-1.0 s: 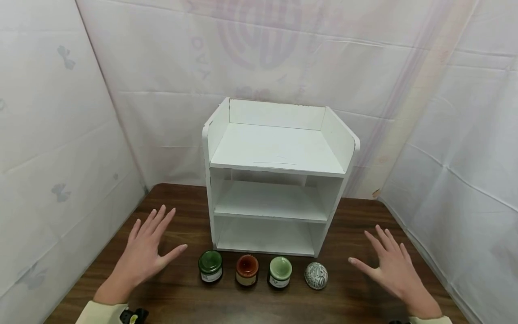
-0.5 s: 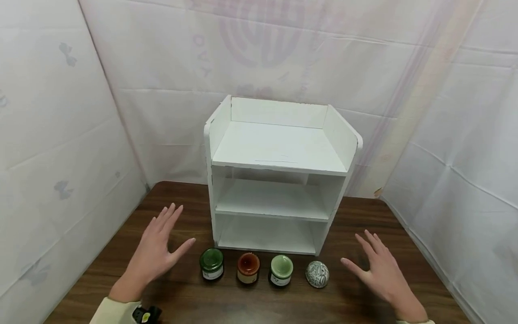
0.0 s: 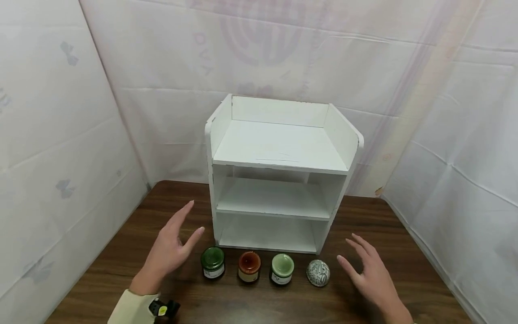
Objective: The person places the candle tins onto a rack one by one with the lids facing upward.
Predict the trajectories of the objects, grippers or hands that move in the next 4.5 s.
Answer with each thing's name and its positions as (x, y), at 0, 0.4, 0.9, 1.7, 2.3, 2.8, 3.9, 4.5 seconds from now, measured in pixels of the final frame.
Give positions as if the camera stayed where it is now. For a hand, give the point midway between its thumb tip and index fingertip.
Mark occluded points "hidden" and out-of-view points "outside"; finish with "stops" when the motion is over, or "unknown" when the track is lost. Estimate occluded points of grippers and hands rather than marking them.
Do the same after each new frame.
left hand: (191, 216) (197, 210) (201, 206) (205, 201) (208, 199) stops
right hand: (337, 250) (333, 251) (321, 258) (310, 268) stops

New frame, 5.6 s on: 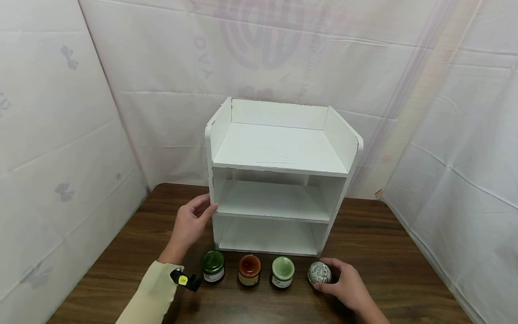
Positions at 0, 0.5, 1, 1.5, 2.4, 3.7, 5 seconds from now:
black-and-white patterned candle tin: (319, 274) (319, 272) (321, 268) (320, 266) (319, 260) (314, 257) (313, 258)
right hand: (311, 274) (312, 273) (313, 268) (312, 266) (311, 260) (307, 257) (305, 258)

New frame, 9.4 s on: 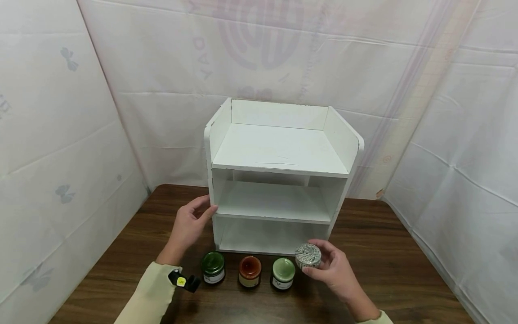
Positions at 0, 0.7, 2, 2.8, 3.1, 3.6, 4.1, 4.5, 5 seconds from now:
black-and-white patterned candle tin: (308, 257) (307, 255) (302, 253) (297, 244) (295, 242) (292, 236) (290, 226) (288, 222) (285, 217)
right hand: (300, 257) (299, 256) (293, 253) (288, 245) (286, 241) (283, 235) (281, 227) (278, 222) (275, 217)

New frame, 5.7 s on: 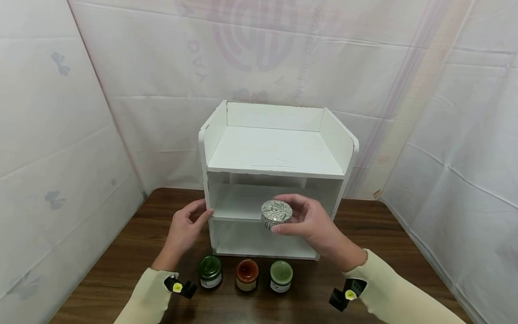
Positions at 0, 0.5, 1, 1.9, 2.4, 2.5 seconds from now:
black-and-white patterned candle tin: (276, 214) (271, 211) (265, 206) (252, 196) (249, 191) (248, 191)
right hand: (266, 215) (261, 212) (255, 207) (242, 197) (239, 190) (239, 190)

